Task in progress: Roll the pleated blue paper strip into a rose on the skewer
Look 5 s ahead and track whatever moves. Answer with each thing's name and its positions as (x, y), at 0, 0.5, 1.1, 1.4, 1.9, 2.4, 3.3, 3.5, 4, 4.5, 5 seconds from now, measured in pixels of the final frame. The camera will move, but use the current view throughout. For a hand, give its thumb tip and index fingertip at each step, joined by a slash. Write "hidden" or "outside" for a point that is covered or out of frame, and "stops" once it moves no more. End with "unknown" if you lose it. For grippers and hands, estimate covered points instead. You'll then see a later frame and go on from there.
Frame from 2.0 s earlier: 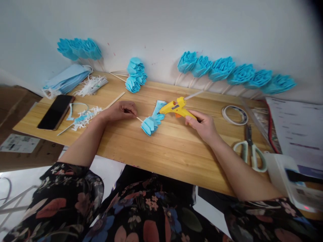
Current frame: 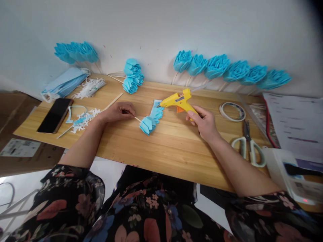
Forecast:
yellow hot glue gun: (180, 101) (177, 104) (181, 100) (178, 103) (178, 104) (183, 98) (198, 89) (236, 74) (226, 74) (205, 67) (190, 81)
right hand: (185, 111)/(182, 109) (183, 113)/(179, 111) (185, 108)/(184, 112) (183, 110)/(182, 111) (184, 112)/(181, 111) (187, 105)/(189, 115) (202, 99)/(199, 101) (231, 90)/(227, 91) (225, 91)/(219, 88) (204, 82)/(198, 84) (191, 91)/(189, 92)

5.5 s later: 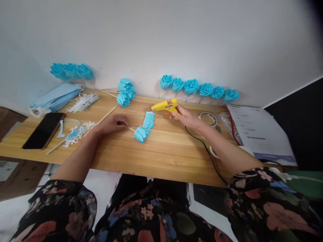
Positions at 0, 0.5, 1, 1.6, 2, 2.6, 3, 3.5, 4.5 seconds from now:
yellow hot glue gun: (168, 106) (197, 93) (199, 95) (182, 91) (166, 108) stops
left hand: (129, 127)/(127, 128) (130, 127)/(127, 128) (129, 127)/(127, 129) (131, 127)/(128, 129) (130, 126)/(128, 128) (129, 127)/(127, 127) (127, 109)/(127, 109) (162, 93)/(153, 78) (161, 89)/(158, 80)
right hand: (169, 112)/(169, 110) (191, 99)/(192, 104) (192, 98)/(193, 102) (177, 96)/(179, 99) (161, 112)/(166, 118) (167, 110)/(169, 115) (166, 111)/(168, 116) stops

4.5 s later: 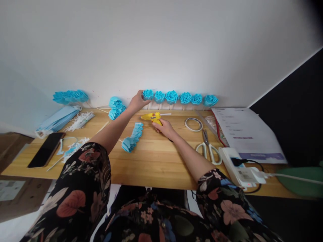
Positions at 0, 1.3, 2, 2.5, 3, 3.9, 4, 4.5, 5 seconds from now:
yellow hot glue gun: (153, 118) (153, 116) (150, 126) (151, 131) (149, 132) (150, 133) (150, 133) (151, 128) (150, 133)
left hand: (148, 101)/(145, 94) (123, 106)/(126, 102) (118, 138)/(123, 134) (118, 140)/(120, 137) stops
right hand: (150, 123)/(153, 125) (149, 123)/(154, 125) (147, 130)/(153, 132) (150, 136)/(155, 137) (148, 137)/(153, 138) (149, 138)/(154, 138) (148, 138)/(155, 139) (149, 133)/(155, 136) (148, 139)/(152, 138)

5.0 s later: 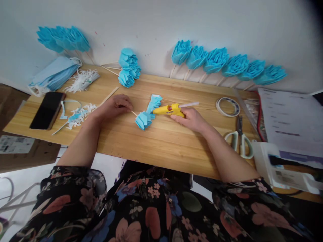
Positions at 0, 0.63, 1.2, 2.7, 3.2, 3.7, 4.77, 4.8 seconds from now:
yellow hot glue gun: (171, 110) (174, 106) (170, 110) (173, 106) (176, 103) (172, 107) stops
right hand: (169, 117)/(171, 116) (172, 112)/(175, 115) (169, 116)/(171, 116) (172, 113)/(173, 114) (174, 109)/(178, 115) (171, 114)/(173, 114) stops

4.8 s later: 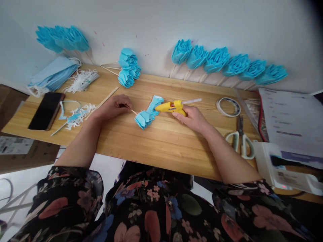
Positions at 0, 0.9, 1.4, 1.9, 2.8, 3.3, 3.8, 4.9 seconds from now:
yellow hot glue gun: (173, 107) (180, 100) (174, 106) (177, 102) (177, 103) (173, 106) (178, 101) (175, 102)
right hand: (171, 113)/(173, 115) (175, 107)/(180, 113) (173, 112)/(179, 116) (174, 109)/(179, 114) (174, 110)/(179, 115) (172, 113)/(176, 114) (175, 108)/(178, 112) (172, 108)/(178, 114)

